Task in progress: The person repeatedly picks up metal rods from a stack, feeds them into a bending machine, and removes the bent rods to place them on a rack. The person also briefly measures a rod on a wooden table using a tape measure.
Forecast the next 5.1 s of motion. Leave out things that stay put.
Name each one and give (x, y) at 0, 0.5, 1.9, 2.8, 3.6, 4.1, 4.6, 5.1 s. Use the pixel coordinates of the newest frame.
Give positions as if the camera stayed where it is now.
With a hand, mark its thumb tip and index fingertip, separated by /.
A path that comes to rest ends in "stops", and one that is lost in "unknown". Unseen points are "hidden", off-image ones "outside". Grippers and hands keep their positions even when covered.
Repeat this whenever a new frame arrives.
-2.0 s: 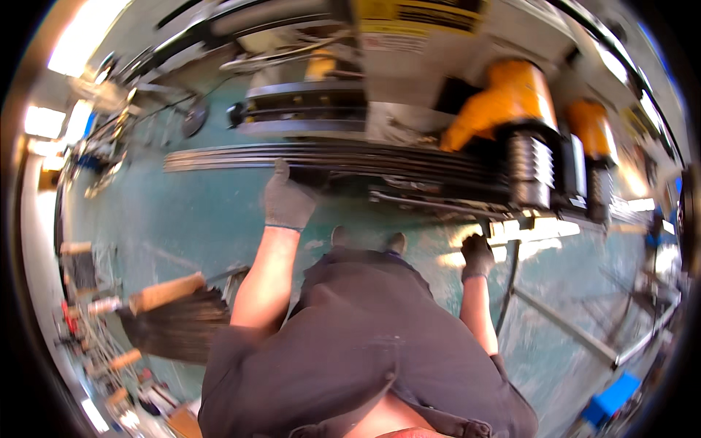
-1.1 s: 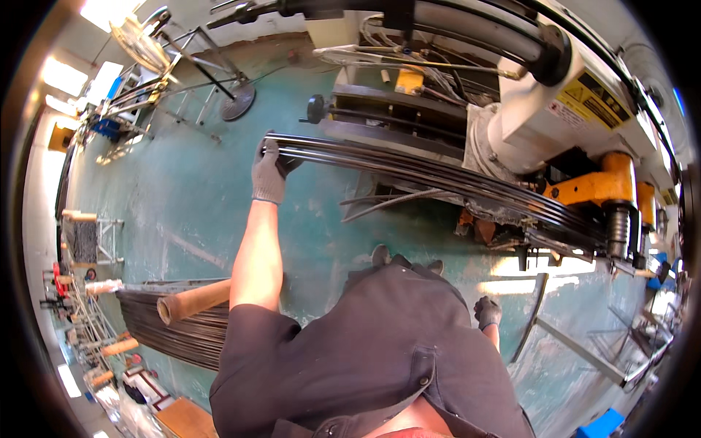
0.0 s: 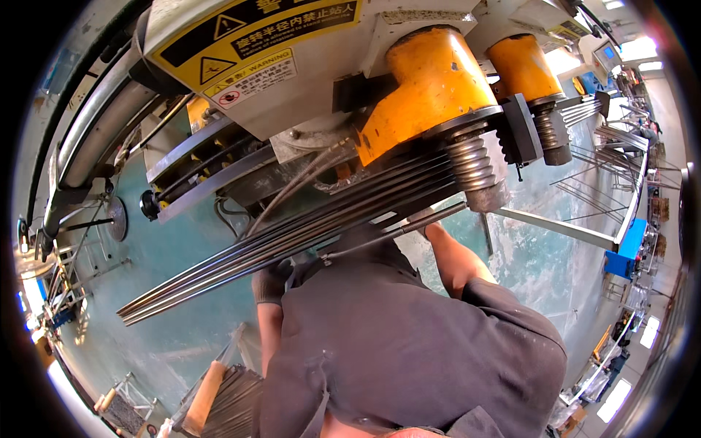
bundle of dark metal rods: (372, 197) (372, 197) (471, 202) (519, 185) (524, 190) (528, 197) (506, 169) (517, 178)
left hand: (284, 262)/(286, 261) (265, 248)/(267, 246) (70, 369)/(40, 276) unknown
right hand: (404, 212)/(409, 207) (383, 249)/(388, 248) (508, 144)/(512, 135) (504, 119)/(497, 110) (505, 121)/(497, 114) (496, 117)/(494, 106) (479, 119)/(479, 114) (480, 120)/(478, 114)

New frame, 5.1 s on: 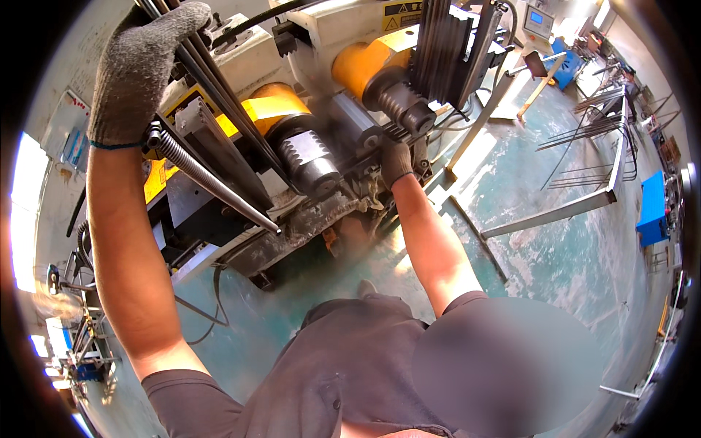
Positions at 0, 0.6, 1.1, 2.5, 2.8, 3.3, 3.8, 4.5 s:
bundle of dark metal rods: (361, 162) (361, 157) (400, 200) (617, 172) (626, 164) hidden hidden hidden
left hand: (188, 30)/(196, 8) (170, 46)/(180, 28) (112, 150)/(121, 116) (468, 289)/(465, 283) (438, 324)/(434, 323) (367, 429)/(370, 427) outside outside
right hand: (376, 141)/(375, 137) (373, 144)/(368, 135) (398, 165)/(392, 161) (615, 160)/(618, 158) (535, 242)/(538, 235) (401, 301)/(401, 291) (311, 407)/(303, 398) outside

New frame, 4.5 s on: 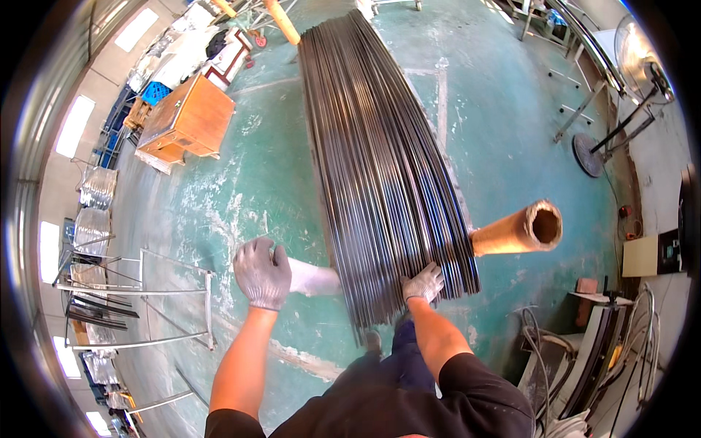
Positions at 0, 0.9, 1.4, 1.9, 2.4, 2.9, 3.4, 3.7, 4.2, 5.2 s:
bundle of dark metal rods: hidden hidden (381, 188) (381, 194) (377, 198) (396, 216) (407, 336) (421, 409) outside outside
left hand: (275, 249)/(271, 247) (276, 250)/(270, 247) (278, 246)/(271, 247) (280, 244)/(274, 242) (280, 245)/(274, 240) (306, 275)/(304, 271) (421, 299)/(423, 302) (431, 330)/(431, 335) (531, 431)/(530, 432) (595, 421)/(602, 415)
right hand: (406, 277)/(433, 266) (404, 280)/(413, 280) (404, 280)/(419, 275) (400, 277)/(398, 282) (394, 281)/(388, 287) (422, 323)/(430, 335) outside outside outside outside

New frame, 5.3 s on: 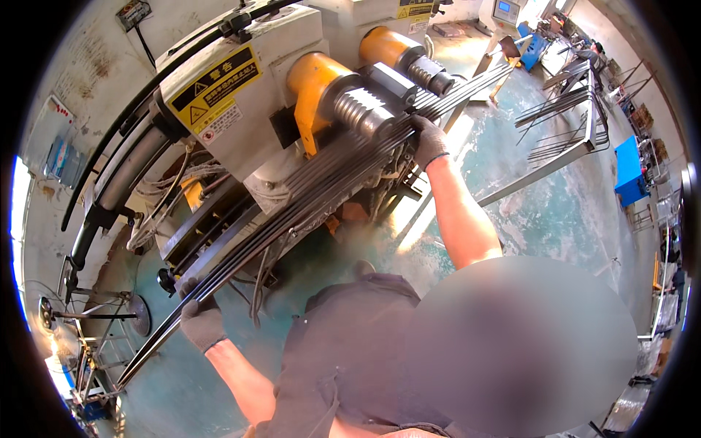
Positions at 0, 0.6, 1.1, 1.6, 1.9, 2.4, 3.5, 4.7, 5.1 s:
bundle of dark metal rods: (345, 170) (347, 157) (345, 155) (335, 140) (306, 160) (174, 281) (163, 305) (319, 173) (319, 173)
left hand: (194, 305)/(184, 286) (244, 231)/(240, 213) (216, 242)/(223, 231) (215, 247)/(218, 237) (233, 235)/(242, 223) (157, 335)/(161, 317) (144, 339)/(148, 328) (258, 279)/(262, 274) (253, 281)/(256, 279)
right hand: (418, 114)/(411, 113) (388, 128)/(385, 127) (419, 112)/(406, 119) (437, 150)/(430, 156) (407, 165)/(402, 170) (418, 249)/(419, 253) (387, 280)/(389, 284) (389, 225)/(392, 225) (374, 256)/(381, 256)

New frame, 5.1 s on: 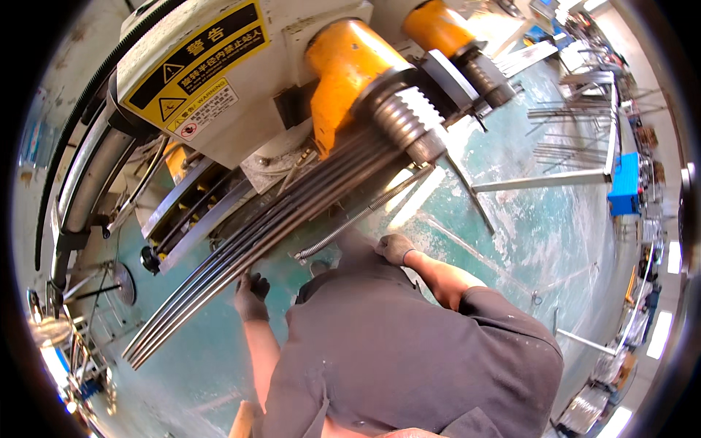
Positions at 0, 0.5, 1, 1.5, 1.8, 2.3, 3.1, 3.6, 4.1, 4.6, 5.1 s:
bundle of dark metal rods: (334, 181) (334, 181) (334, 181) (432, 141) (447, 133) (446, 130) (447, 126) (444, 121) (447, 124) stops
left hand: (245, 274)/(248, 271) (255, 282)/(259, 279) (206, 290)/(215, 275) (42, 316)/(37, 255) outside outside outside outside unknown
right hand: (375, 250)/(381, 248) (402, 252)/(405, 251) (433, 169)/(432, 163) (458, 95)/(444, 91) (446, 83)/(441, 76) (444, 80)/(440, 75) (446, 81)/(442, 77) (438, 80)/(432, 78) (432, 94)/(424, 90) stops

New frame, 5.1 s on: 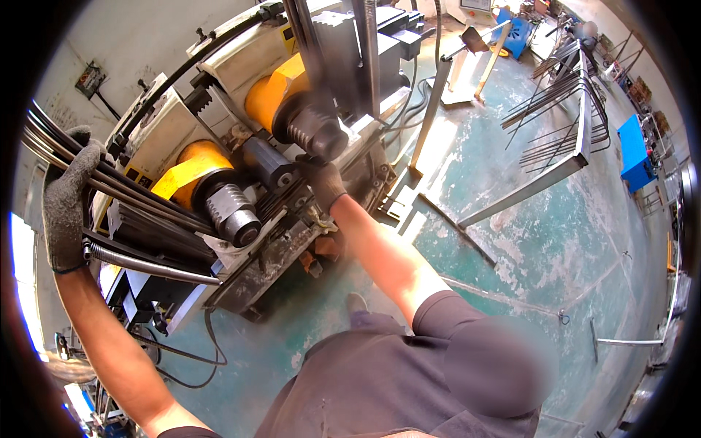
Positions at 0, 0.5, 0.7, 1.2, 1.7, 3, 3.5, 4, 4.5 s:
bundle of dark metal rods: (285, 197) (299, 211) (421, 257) (602, 188) (603, 142) hidden hidden hidden hidden
left hand: (92, 149)/(90, 132) (58, 223)/(71, 209) (165, 387)/(130, 326) (446, 274)/(450, 264) (449, 273)/(442, 266) outside outside outside outside
right hand: (299, 163)/(298, 160) (306, 169)/(303, 166) (408, 198)/(403, 200) (595, 164)/(594, 165) (594, 130)/(599, 123) (349, 346)/(347, 338) (268, 431)/(262, 424) outside outside

